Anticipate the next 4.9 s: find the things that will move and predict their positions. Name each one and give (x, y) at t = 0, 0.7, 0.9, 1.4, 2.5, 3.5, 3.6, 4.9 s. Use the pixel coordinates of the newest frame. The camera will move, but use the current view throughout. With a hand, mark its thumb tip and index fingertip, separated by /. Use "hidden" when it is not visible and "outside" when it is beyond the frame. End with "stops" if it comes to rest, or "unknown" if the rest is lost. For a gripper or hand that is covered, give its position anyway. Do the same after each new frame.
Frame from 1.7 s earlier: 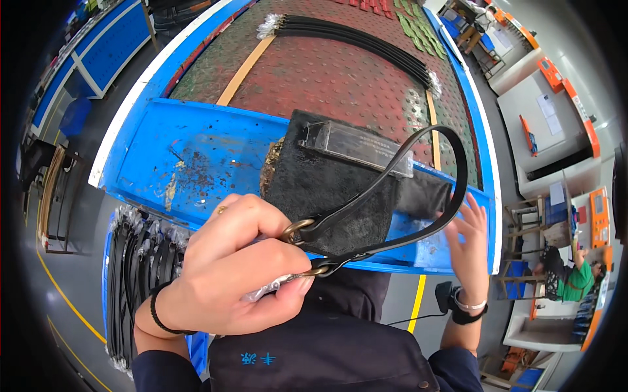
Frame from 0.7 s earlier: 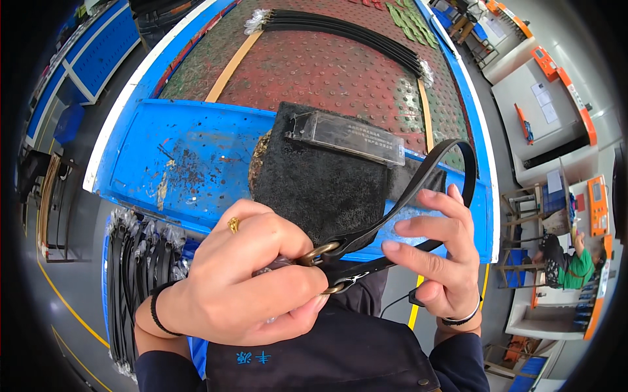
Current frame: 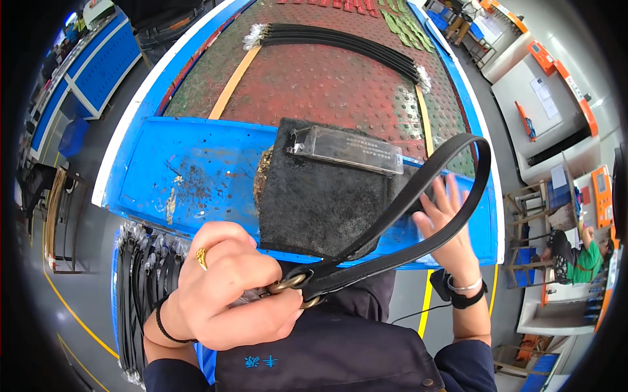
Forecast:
black leather strap with metal clasps: (402, 202) (412, 220) (405, 223) (393, 219) (288, 213) (375, 320) (375, 320) (375, 277)
clear plastic edge-paint applicator box: (347, 150) (347, 150) (347, 150) (347, 150) (347, 150) (438, 280) (438, 281) (456, 271)
left hand: (289, 300)/(297, 298) (308, 244)/(328, 268) (290, 232)/(326, 255) (303, 282)/(306, 269) (198, 284)/(195, 281) (310, 318)/(300, 314) (310, 319)/(300, 315) (299, 319)/(295, 315)
right hand: (419, 215)/(428, 195) (407, 240)/(404, 210) (409, 244)/(408, 219) (405, 257)/(401, 218) (395, 188)/(401, 139) (498, 292)/(498, 213) (495, 295)/(496, 213) (525, 278)/(511, 204)

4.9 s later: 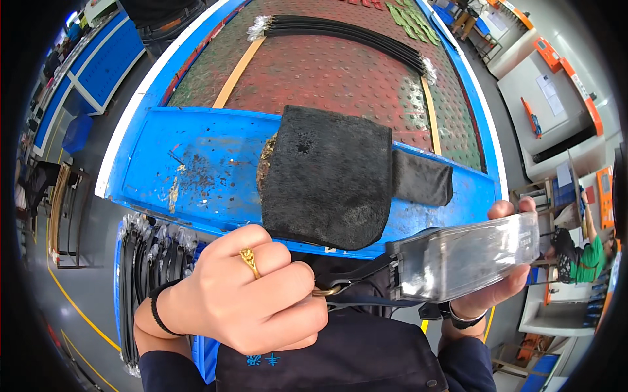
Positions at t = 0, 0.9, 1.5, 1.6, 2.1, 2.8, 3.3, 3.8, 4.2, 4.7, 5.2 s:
black leather strap with metal clasps: (381, 265) (351, 213) (351, 111) (361, 120) (394, 199) (392, 221) (364, 244) (373, 277) (363, 278) (374, 276) (372, 335)
clear plastic edge-paint applicator box: (463, 259) (428, 127) (350, 137) stops
left hand: (302, 308)/(297, 303) (211, 297)/(201, 279) (228, 262)/(219, 242) (253, 262)/(245, 244) (304, 274)/(311, 282) (302, 286)/(305, 291) (255, 291)/(258, 285) (267, 307)/(272, 304) (259, 311)/(264, 305) (272, 307)/(261, 310) (274, 312)/(276, 310)
right hand: (533, 269)/(518, 195) (471, 143)/(469, 114) (415, 199)/(421, 185) (430, 200)/(430, 188) (362, 332)/(356, 294) (366, 336)/(346, 282) (432, 206)/(432, 187) unknown

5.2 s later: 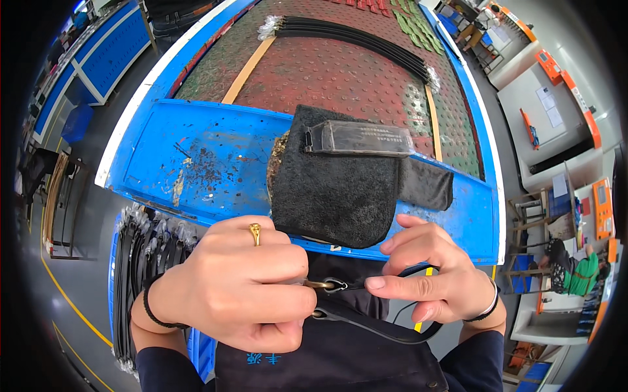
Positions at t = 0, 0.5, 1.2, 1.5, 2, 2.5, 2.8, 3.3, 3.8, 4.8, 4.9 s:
black leather strap with metal clasps: (383, 328) (383, 327) (383, 275) (384, 278) (260, 57) (225, 40) (359, 122) (377, 162) (376, 166) (378, 161) (376, 158)
clear plastic edge-paint applicator box: (359, 139) (359, 139) (359, 139) (359, 139) (359, 139) (443, 167) (479, 221) (436, 241) (438, 241) (472, 237) (510, 226)
left hand: (285, 307)/(288, 305) (287, 308)/(289, 306) (283, 317)/(278, 314) (282, 317)/(277, 316) (154, 208)/(171, 199) (205, 207)/(203, 188) (289, 245)/(291, 228) (304, 263)/(314, 249) (305, 260)/(316, 245) (295, 270)/(310, 248) (294, 268)/(304, 246)

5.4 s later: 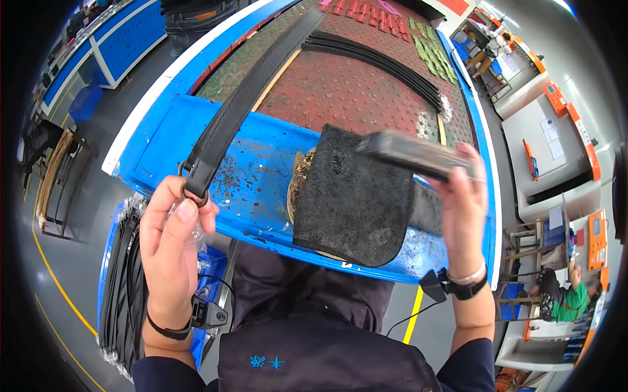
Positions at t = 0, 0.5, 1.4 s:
black leather strap with metal clasps: (250, 90) (381, 134) (409, 162)
clear plastic edge-paint applicator box: (417, 157) (380, 159) (380, 159)
left hand: (194, 203)/(201, 199) (247, 240)/(229, 230) (333, 286)/(343, 280)
right hand: (461, 172)/(464, 144) (425, 203)/(433, 180) (370, 328)/(368, 293)

